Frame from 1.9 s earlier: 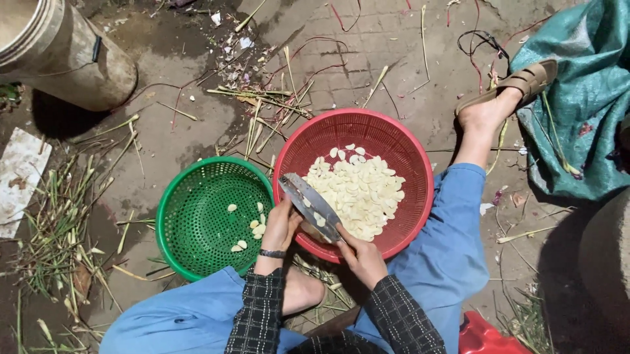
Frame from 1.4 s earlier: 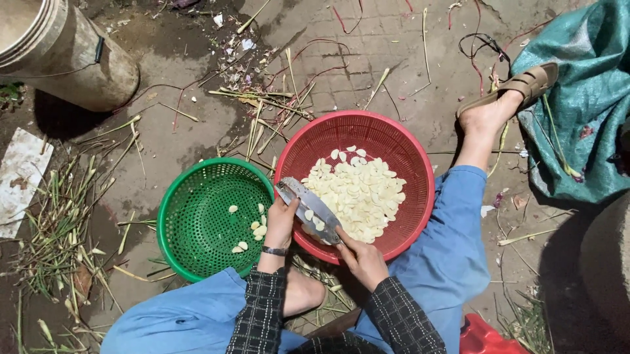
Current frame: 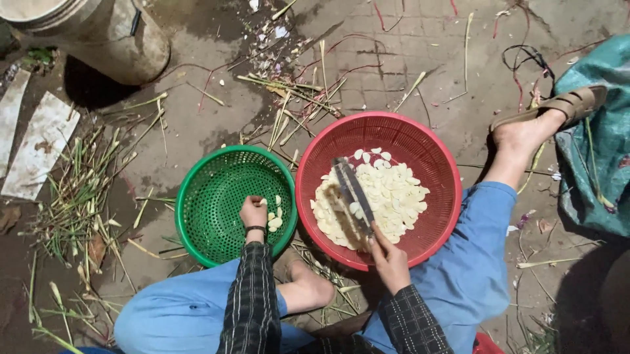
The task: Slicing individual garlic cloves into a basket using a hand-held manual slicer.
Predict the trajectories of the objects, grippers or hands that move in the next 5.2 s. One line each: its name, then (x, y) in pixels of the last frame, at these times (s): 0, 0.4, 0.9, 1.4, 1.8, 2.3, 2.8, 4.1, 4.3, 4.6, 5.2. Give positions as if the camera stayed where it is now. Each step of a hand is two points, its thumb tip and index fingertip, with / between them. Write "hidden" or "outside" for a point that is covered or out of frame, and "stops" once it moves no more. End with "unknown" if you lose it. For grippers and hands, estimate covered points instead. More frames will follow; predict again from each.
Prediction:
metal hand-held slicer: (353, 196) (323, 205) (325, 205) (339, 199) (332, 205) stops
left hand: (263, 204)/(260, 200) (307, 207)/(311, 196) (310, 197)/(310, 193) (323, 206)/(324, 203) (311, 191)/(314, 193) (315, 198)/(314, 200) (315, 197)/(306, 186) (312, 204)/(309, 196) (322, 212)/(321, 208) (323, 222)/(325, 210) (315, 203)/(316, 200)
right hand: (370, 245)/(372, 225) (352, 250)/(349, 228) (354, 251)/(352, 231) (363, 244)/(361, 225) (358, 249)/(356, 230) stops

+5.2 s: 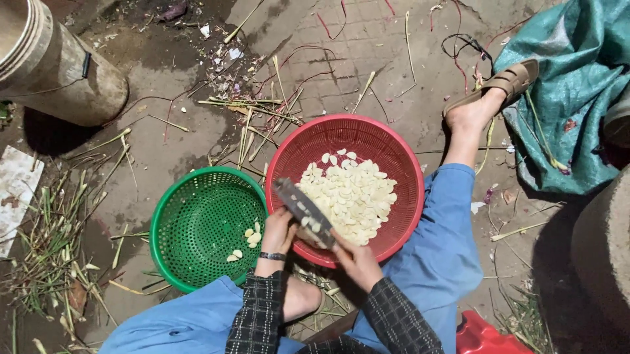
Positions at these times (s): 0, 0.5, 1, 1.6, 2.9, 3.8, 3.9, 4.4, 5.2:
metal hand-held slicer: (303, 212) (308, 209) (307, 213) (335, 198) (298, 220) (306, 215) (306, 215) (308, 216) (317, 213)
left hand: (292, 212)/(293, 208) (294, 204)/(295, 206) (291, 203)/(285, 196) (257, 219)/(254, 214) (283, 216)/(286, 210) (290, 204)/(293, 200) (290, 208)/(292, 204) (290, 207)/(291, 200) (304, 211)/(296, 203)
right hand: (335, 251)/(331, 234) (338, 249)/(335, 229) (338, 252)/(335, 233) (353, 242)/(355, 225) (333, 259)/(327, 239) (338, 254)/(334, 234) (338, 252)/(335, 234) (339, 253)/(336, 234) (346, 255)/(344, 236)

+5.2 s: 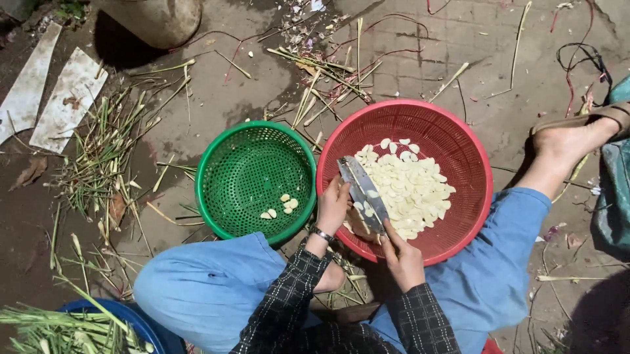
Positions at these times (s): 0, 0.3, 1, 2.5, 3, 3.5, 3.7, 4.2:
metal hand-held slicer: (363, 193) (382, 185) (370, 182) (360, 185) (361, 186) (359, 187) (358, 187) (387, 180)
left hand: (350, 186)/(342, 177) (313, 180)/(319, 171) (289, 193)/(291, 187) (338, 162)/(346, 171) (341, 172)/(338, 169) (348, 175)/(339, 172) (344, 173)/(337, 160) (327, 174)/(333, 165)
right hand: (382, 242)/(385, 223) (391, 234)/(396, 219) (385, 231)/(390, 213) (379, 235)/(380, 215) (379, 236)/(381, 215) (379, 237)/(381, 216) (378, 237)/(379, 215) (395, 233)/(401, 215)

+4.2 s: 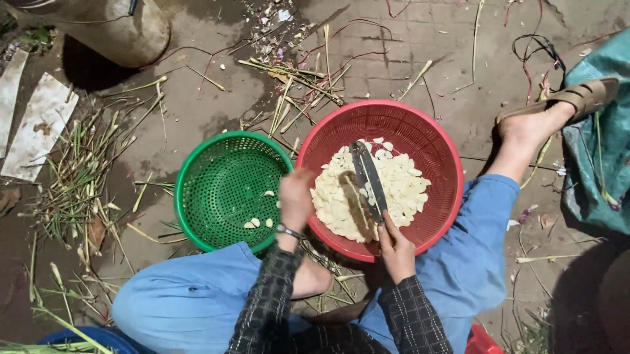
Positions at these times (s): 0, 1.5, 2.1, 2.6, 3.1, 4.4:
metal hand-held slicer: (368, 180) (335, 192) (340, 190) (338, 192) (342, 189) (322, 194)
left hand: (309, 179)/(315, 170) (316, 196)/(319, 193) (316, 173)/(326, 180) (322, 176)/(322, 177) (328, 183)/(326, 177) (311, 190)/(309, 184)
right hand: (380, 232)/(384, 213) (359, 239)/(359, 219) (362, 236)/(362, 216) (361, 239)/(362, 219) (365, 236)/(366, 215) (352, 242)/(350, 221)

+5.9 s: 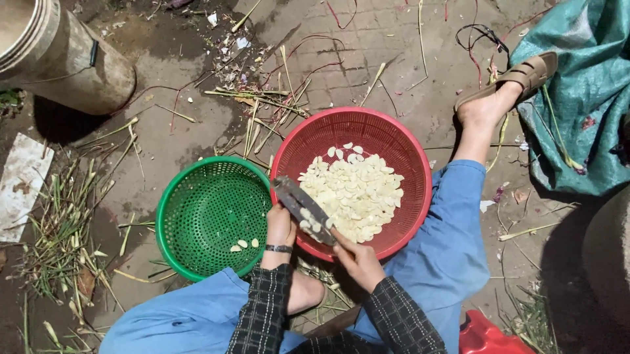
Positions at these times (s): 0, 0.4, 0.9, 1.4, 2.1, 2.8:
metal hand-held slicer: (304, 209) (310, 205) (310, 210) (312, 207) (311, 211) (330, 196)
left hand: (289, 204)/(289, 198) (296, 201)/(296, 199) (293, 194)/(292, 188) (298, 201)/(292, 200) (297, 201)/(287, 190) (309, 215)/(301, 198)
right hand: (337, 253)/(333, 233) (341, 245)/(338, 225) (341, 248)/(337, 229) (343, 248)/(340, 226) (342, 249)/(339, 230) (349, 240)/(350, 222)

